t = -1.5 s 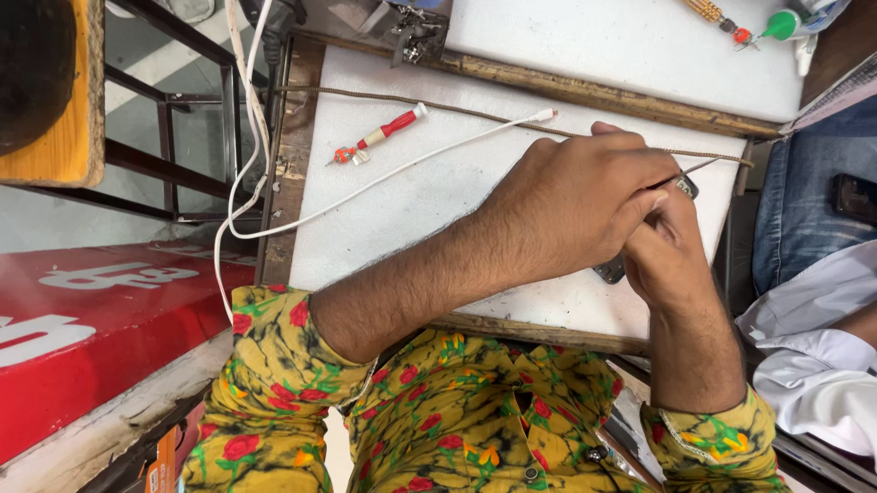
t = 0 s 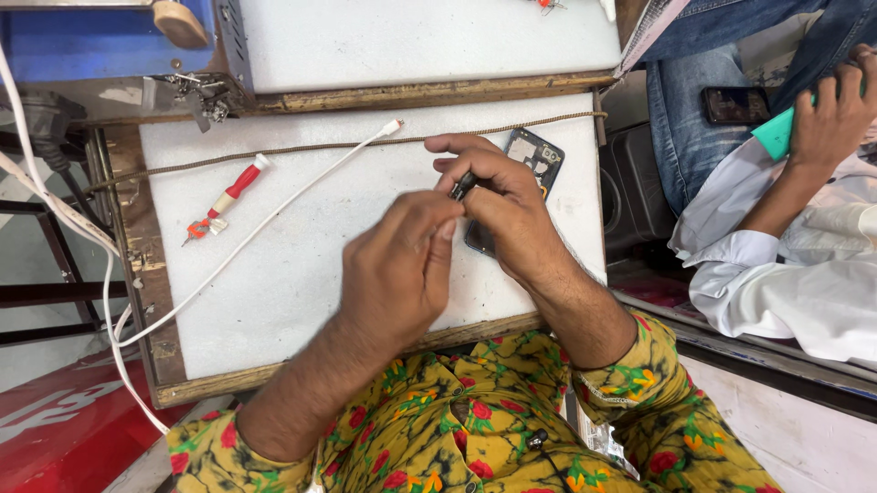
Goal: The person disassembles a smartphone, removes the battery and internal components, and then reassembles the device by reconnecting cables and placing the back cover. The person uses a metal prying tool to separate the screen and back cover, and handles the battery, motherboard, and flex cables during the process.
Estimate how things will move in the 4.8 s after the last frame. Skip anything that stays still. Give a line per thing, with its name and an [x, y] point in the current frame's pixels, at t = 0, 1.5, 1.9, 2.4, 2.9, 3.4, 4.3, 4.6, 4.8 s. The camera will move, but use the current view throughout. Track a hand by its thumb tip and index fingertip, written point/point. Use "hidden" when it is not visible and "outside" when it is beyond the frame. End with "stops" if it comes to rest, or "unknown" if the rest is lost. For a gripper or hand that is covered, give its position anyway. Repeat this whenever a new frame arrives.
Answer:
smartphone chassis with motherboard: [462, 189] [452, 207] [416, 233] [399, 227] [395, 234] [392, 231] [390, 222] [389, 216] [388, 213]
white battery with orange edge: hidden hidden hidden hidden [429, 223] [430, 217] [438, 201] [448, 195] [454, 190]
metal tweezers: hidden [376, 256] [270, 203] [276, 208] stops
left hand: [450, 215]/[452, 204] [416, 242]/[423, 229] [300, 218]/[265, 188] [391, 236]/[382, 198] [389, 240]/[384, 197] [391, 236]/[383, 193] [382, 225]/[381, 192] [373, 220]/[378, 197] [369, 219]/[372, 193]
right hand: [465, 203]/[442, 193] [451, 193]/[441, 179] [433, 199]/[408, 162] [394, 194]/[368, 154] [403, 199]/[357, 146] [407, 196]/[355, 138] [419, 183]/[368, 148] [438, 176]/[385, 124] [455, 166]/[410, 119]

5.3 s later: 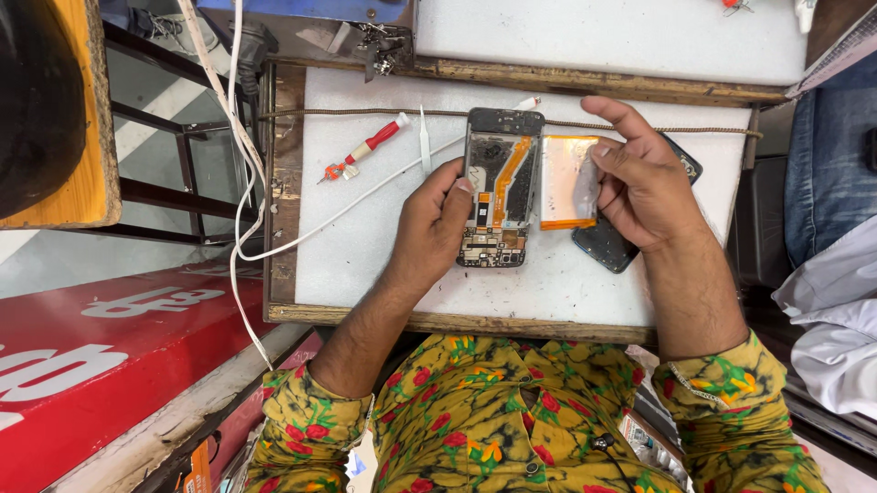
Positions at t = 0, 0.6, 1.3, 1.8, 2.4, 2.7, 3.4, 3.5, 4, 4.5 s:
smartphone chassis with motherboard: [499, 188] [460, 209] [513, 209] [513, 201] [540, 189] [555, 177] [555, 151] [543, 138] [422, 195] [462, 206]
white battery with orange edge: [570, 182] [579, 151] stops
cracked black phone screen: hidden hidden hidden hidden hidden hidden [575, 189] [566, 189] [618, 97] [614, 15]
left hand: [466, 183]/[487, 166] [430, 193]/[448, 175] [454, 179]/[445, 160] [509, 197]/[509, 171] [537, 249]/[516, 219] [564, 265]/[520, 210] [548, 242]/[499, 202] [539, 237]/[485, 197] [427, 275]/[375, 245] [449, 280]/[413, 247]
right hand: [599, 146]/[588, 104] [621, 142]/[618, 110] [550, 172]/[487, 182] [551, 178]/[508, 182] [592, 156]/[517, 133] [605, 156]/[538, 125] [619, 155]/[542, 137] [616, 152]/[545, 135] [613, 119]/[618, 52] [613, 102]/[612, 9]

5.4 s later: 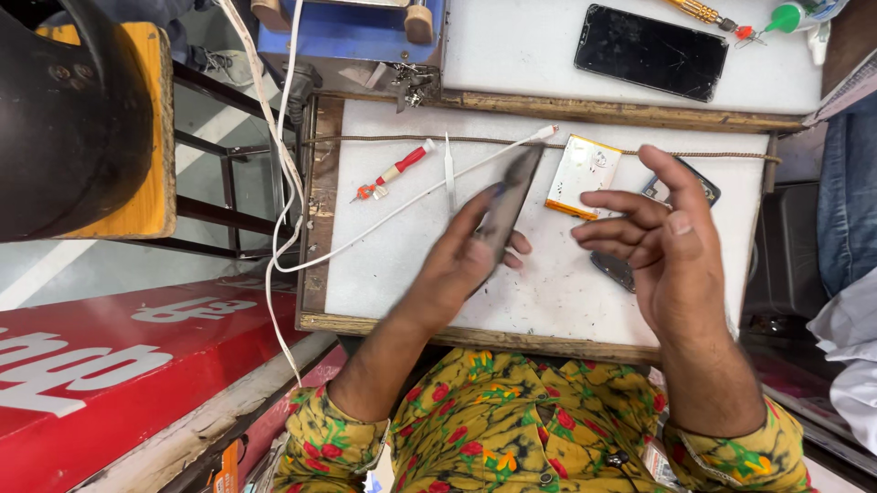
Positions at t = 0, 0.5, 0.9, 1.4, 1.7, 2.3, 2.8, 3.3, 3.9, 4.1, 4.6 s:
smartphone chassis with motherboard: [502, 216] [511, 241] [535, 268] [527, 267] [525, 265] [517, 259] [516, 253] [517, 252] [496, 253] [499, 253] [504, 240]
metal tweezers: [449, 175] [449, 175] [449, 175] [449, 175] [440, 153] [421, 147] stops
red screwdriver: [393, 171] [393, 171] [393, 171] [393, 171] [396, 148] [383, 137] stops
white charging cable: [408, 205] [408, 205] [408, 205] [408, 205] [423, 160] [396, 159] stops
left hand: [490, 248]/[508, 182] [457, 244]/[531, 214] [507, 278]/[541, 254] [462, 217]/[429, 208] [405, 174]/[394, 168] [450, 306]/[451, 304] [440, 330]/[457, 325] [453, 324]/[471, 326] [440, 339]/[455, 356] [401, 313]/[405, 300] [384, 294]/[393, 264]
right hand: [666, 213]/[646, 162] [559, 234]/[567, 182] [579, 252]/[573, 217] [577, 262]/[583, 258] [571, 257]/[578, 249] [556, 254]/[565, 211] [553, 246]/[562, 198] [556, 242]/[566, 197] [537, 250]/[543, 206] [540, 246]/[547, 203] [562, 233]/[568, 196]

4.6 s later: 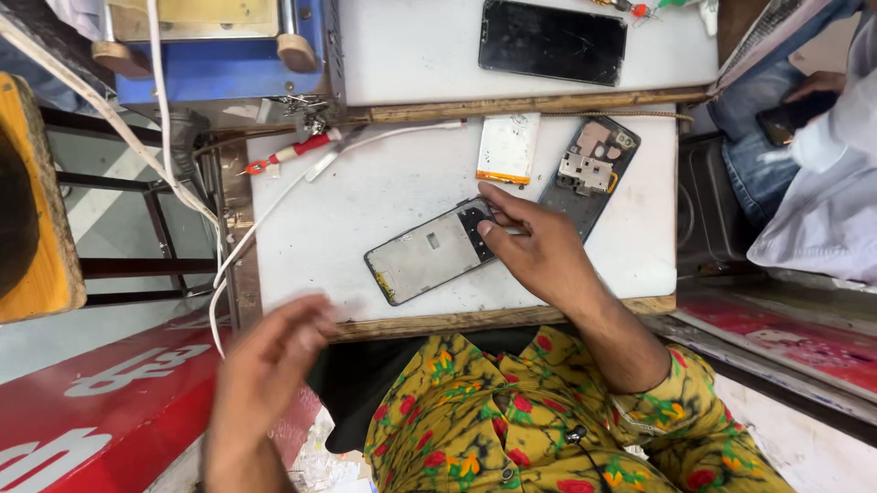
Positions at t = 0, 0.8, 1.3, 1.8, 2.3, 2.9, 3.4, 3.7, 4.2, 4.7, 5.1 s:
white pull-out work tray with wooden rim: [459, 226] [464, 240] [446, 244] [463, 232] [477, 228] stops
left hand: [318, 335]/[322, 302] [198, 193]/[215, 216] [192, 209]/[218, 227] [194, 216]/[220, 220] [293, 186]/[272, 168] [387, 240]/[387, 222] [472, 238]/[479, 208] [482, 215]/[478, 202] [481, 218]/[478, 203] [480, 221]/[479, 205] [483, 225]/[482, 209]
right hand: [488, 233]/[487, 195] [682, 141]/[663, 166] [658, 176]/[635, 188] [666, 196]/[643, 203] [530, 269]/[519, 259] [488, 276]/[495, 235] [477, 283]/[482, 246] [483, 283]/[486, 246] [489, 280]/[507, 230] stops

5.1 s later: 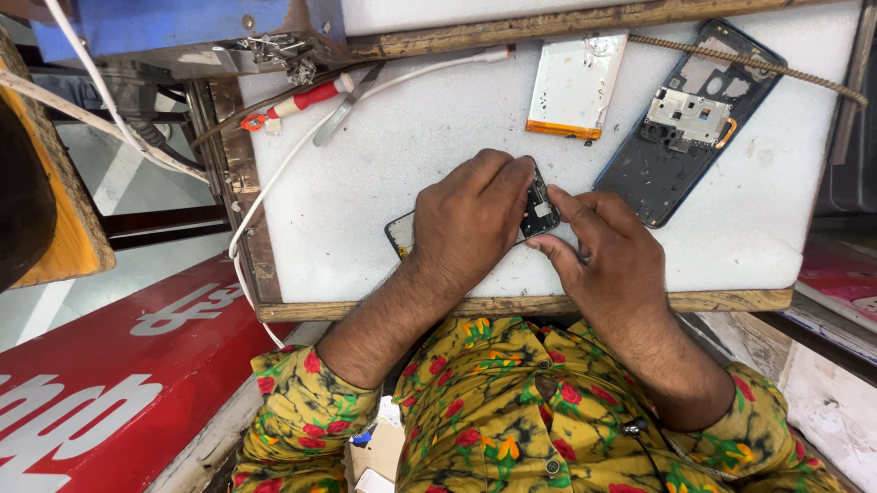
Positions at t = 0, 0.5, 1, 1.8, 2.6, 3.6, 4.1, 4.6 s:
left hand: [527, 183]/[525, 163] [521, 183]/[522, 162] [527, 204]/[535, 184] [537, 205]/[539, 189] [541, 209]/[540, 195] [536, 193]/[533, 179] [535, 198]/[533, 185] [537, 208]/[539, 192]
right hand: [531, 247]/[554, 192] [532, 248]/[561, 179] [532, 249]/[570, 170] [537, 246]/[556, 194] [537, 245]/[559, 191] [537, 245]/[557, 203] stops

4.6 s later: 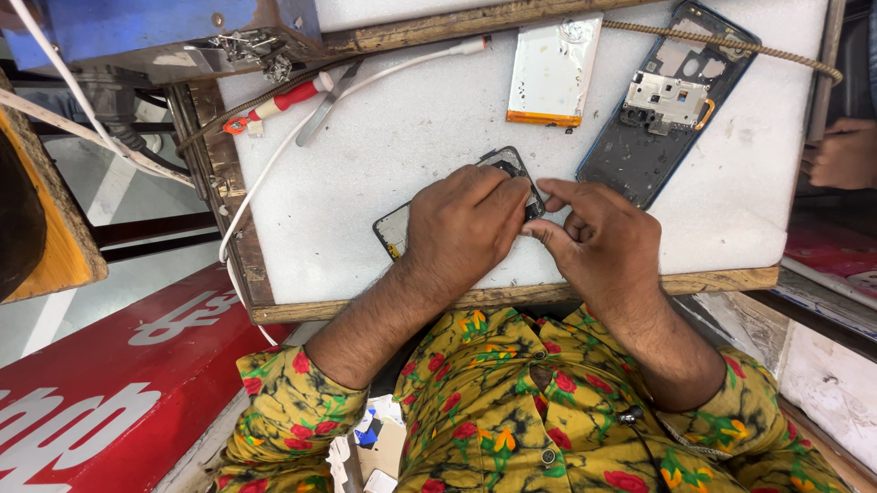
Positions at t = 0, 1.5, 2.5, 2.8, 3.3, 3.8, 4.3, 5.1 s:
left hand: [520, 196]/[520, 180] [518, 198]/[515, 188] [512, 179]/[508, 166] [514, 188]/[513, 173] [523, 203]/[523, 188] [532, 222]/[532, 208] [512, 222]/[505, 211] [521, 206]/[517, 193]
right hand: [525, 230]/[543, 186] [524, 233]/[553, 166] [522, 234]/[546, 177] [522, 234]/[546, 179] [527, 233]/[550, 178] [531, 232]/[550, 174] [548, 229]/[557, 185] [537, 234]/[547, 193]

